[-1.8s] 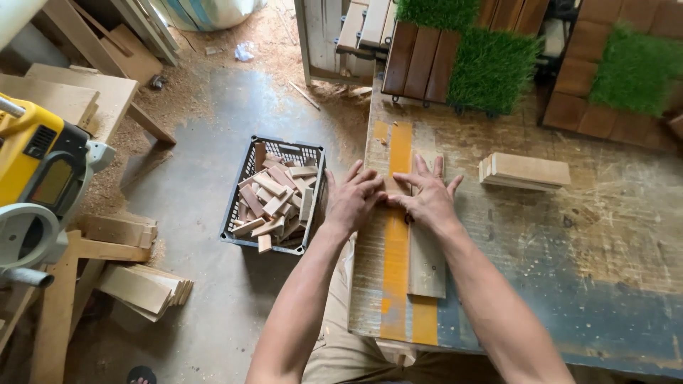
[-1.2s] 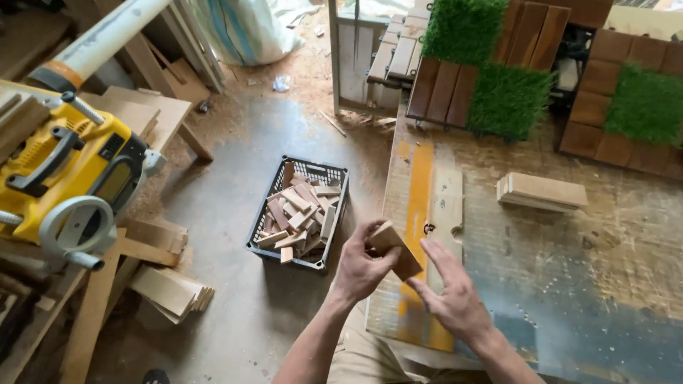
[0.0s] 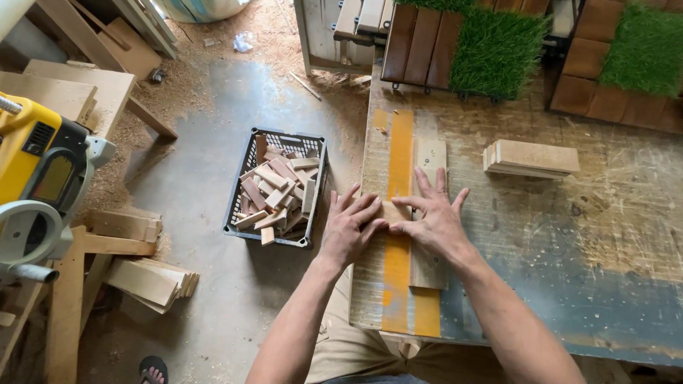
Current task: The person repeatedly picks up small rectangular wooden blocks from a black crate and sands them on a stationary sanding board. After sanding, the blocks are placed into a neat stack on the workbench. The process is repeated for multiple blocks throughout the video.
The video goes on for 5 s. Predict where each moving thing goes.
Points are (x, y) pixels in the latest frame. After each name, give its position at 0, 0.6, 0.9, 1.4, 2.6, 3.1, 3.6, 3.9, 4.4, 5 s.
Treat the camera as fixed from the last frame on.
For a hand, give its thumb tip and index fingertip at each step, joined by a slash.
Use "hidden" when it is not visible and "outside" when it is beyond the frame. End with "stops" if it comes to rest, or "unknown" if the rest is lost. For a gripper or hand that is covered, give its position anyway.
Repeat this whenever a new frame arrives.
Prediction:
small rectangular wooden block: (386, 212) (389, 185) (389, 161) (384, 192) (335, 272) (274, 198) stops
small rectangular wooden block: (538, 156) (538, 156) (538, 156) (538, 156) (538, 156) (538, 156) (538, 156) (535, 151) (478, 203) (382, 281)
left hand: (386, 223)/(382, 201) (387, 190)/(384, 171) (389, 169)/(387, 151) (371, 207)/(375, 229) (283, 330)/(289, 302) (290, 242)/(303, 249) (439, 222)/(438, 208) (526, 190)/(502, 143) (458, 230)/(447, 195) (344, 273)/(343, 266)
right hand: (386, 230)/(393, 202) (395, 198)/(396, 170) (395, 174)/(397, 147) (406, 217)/(418, 168) (332, 296)/(326, 279) (408, 292)/(397, 281) (539, 200)/(559, 180) (554, 176)/(587, 148) (508, 233)/(523, 216) (423, 273)/(416, 263)

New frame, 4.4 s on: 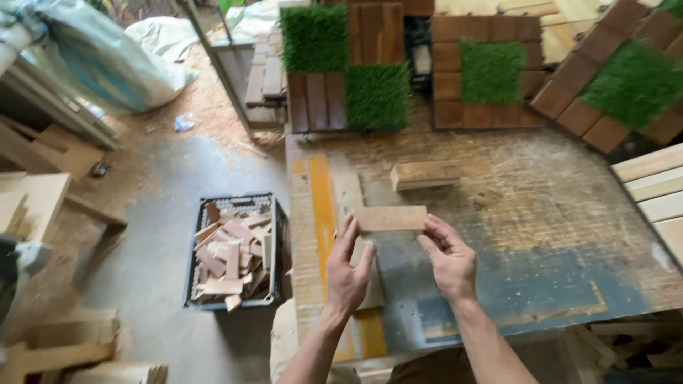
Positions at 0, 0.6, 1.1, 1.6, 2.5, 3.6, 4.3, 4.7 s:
small rectangular wooden block: (391, 219) (324, 312) (315, 310) (314, 303) (322, 277) (321, 247) stops
left hand: (372, 246)/(356, 218) (279, 314)/(280, 307) (274, 312)/(274, 302) (269, 324)/(277, 315) (320, 290)/(315, 272) (316, 258)/(315, 240) stops
right hand: (420, 239)/(427, 221) (353, 295)/(348, 287) (345, 309)/(341, 285) (345, 314)/(332, 293) (323, 295)/(322, 264) (322, 258)/(321, 234) (324, 255)/(322, 230) (324, 253)/(322, 229)

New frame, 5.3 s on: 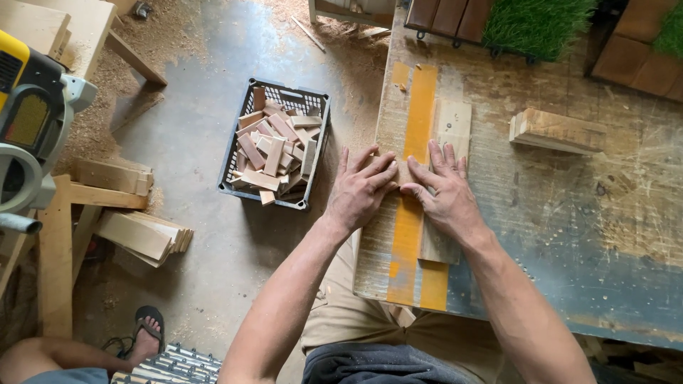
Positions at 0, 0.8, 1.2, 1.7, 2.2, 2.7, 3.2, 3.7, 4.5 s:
small rectangular wooden block: (400, 173) (402, 162) (404, 152) (402, 116) (411, 131) (375, 231) (387, 230) (391, 187) (395, 170)
left hand: (398, 186)/(399, 165) (400, 176)/(402, 157) (401, 165)/(404, 147) (406, 126)/(411, 115) (408, 141)/(407, 131) (379, 239)/(351, 211) (388, 250)/(389, 224) (396, 202)/(393, 180) (397, 185)/(394, 162)
right hand: (404, 188)/(409, 159) (405, 177)/(410, 149) (406, 166)/(411, 138) (412, 130)/(414, 104) (462, 153)/(473, 116) (391, 281)/(395, 244) (400, 255)/(399, 235) (402, 207)/(404, 191) (405, 188)/(407, 170)

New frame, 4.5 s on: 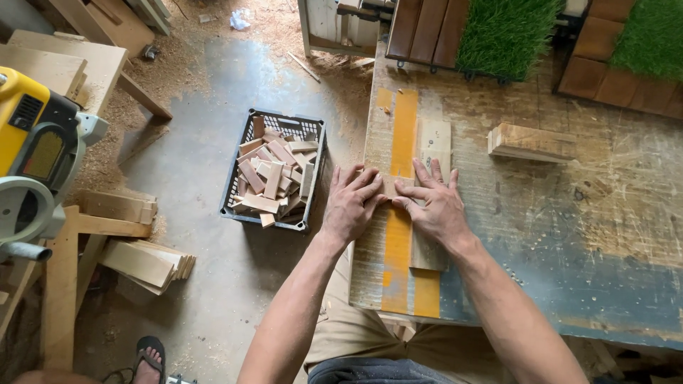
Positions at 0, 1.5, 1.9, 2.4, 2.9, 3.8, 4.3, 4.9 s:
small rectangular wooden block: (386, 187) (384, 127) (367, 223) (364, 245) (349, 262) (311, 171) stops
small rectangular wooden block: (537, 139) (537, 139) (537, 139) (537, 139) (537, 139) (537, 139) (537, 139) (538, 161)
left hand: (386, 198)/(383, 178) (381, 139)/(376, 132) (353, 226)/(360, 246) (283, 262)/(314, 247) (295, 280)/(298, 254) (293, 239)/(288, 235) (427, 261)/(431, 252) (544, 196)/(517, 157)
right hand: (394, 201)/(395, 185) (408, 148)/(410, 126) (380, 229)/(383, 188) (392, 257)/(386, 229) (386, 282)/(375, 250) (460, 270)/(448, 297) (553, 220)/(562, 203) (555, 194)/(571, 175)

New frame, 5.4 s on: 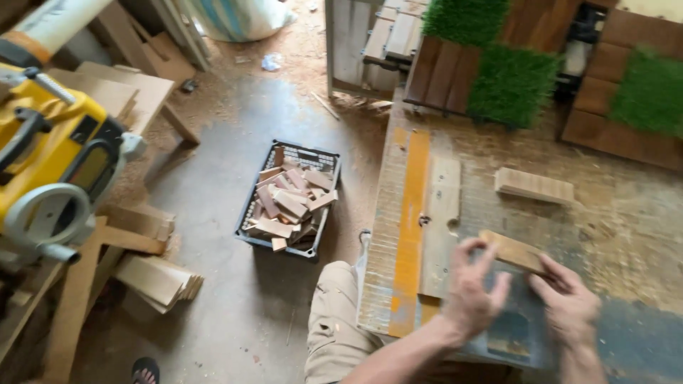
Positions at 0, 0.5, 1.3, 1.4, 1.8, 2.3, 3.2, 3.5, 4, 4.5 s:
small rectangular wooden block: (514, 253) (401, 251) (499, 295) (504, 297) (482, 312) (454, 313) (369, 256) (381, 256) (386, 217) (389, 195)
left hand: (507, 273)/(498, 242) (377, 272)/(368, 249) (474, 281)/(470, 273) (481, 288)/(474, 274) (465, 305)/(451, 277) (431, 307)/(427, 287) (378, 283)/(362, 245) (387, 267)/(382, 251) (392, 226)/(386, 211) (396, 203)/(390, 190)
right hand: (531, 277)/(544, 257) (431, 277)/(433, 259) (551, 298)/(531, 291) (558, 303)/(539, 297) (526, 335)/(524, 308) (492, 340)/(494, 312) (383, 279)/(392, 248) (389, 271)/(397, 249) (395, 230)/(402, 211) (400, 206)/(405, 189)

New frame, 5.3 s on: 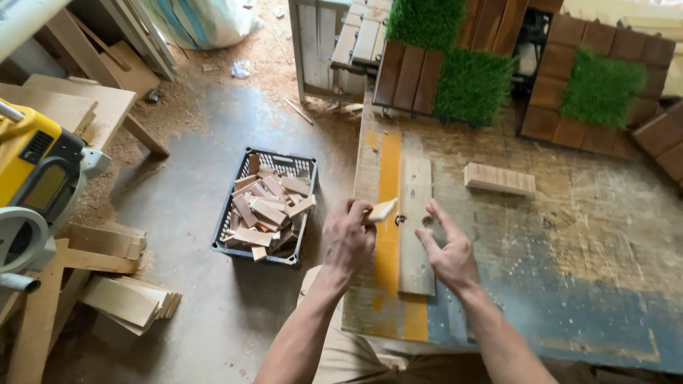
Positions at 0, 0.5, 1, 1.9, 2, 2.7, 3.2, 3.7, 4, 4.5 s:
small rectangular wooden block: (379, 211) (368, 294) (359, 274) (372, 204) (372, 199) (376, 170) (343, 233) (313, 275) (300, 281) (305, 288)
left hand: (367, 222)/(369, 211) (368, 290)/(355, 271) (345, 266)/(328, 244) (371, 214)/(368, 198) (371, 209)/(369, 193) (375, 184)/(372, 163) (326, 236)/(332, 219) (312, 289)/(303, 271) (316, 291)/(296, 280) (321, 287)/(302, 287)
right hand: (417, 231)/(431, 202) (376, 315)/(386, 274) (376, 291)/(377, 259) (379, 219)/(379, 194) (379, 211)/(379, 188) (385, 181)/(387, 160) (383, 285)/(381, 260) (364, 270)/(359, 249) (330, 316)/(330, 283) (340, 308)/(333, 286)

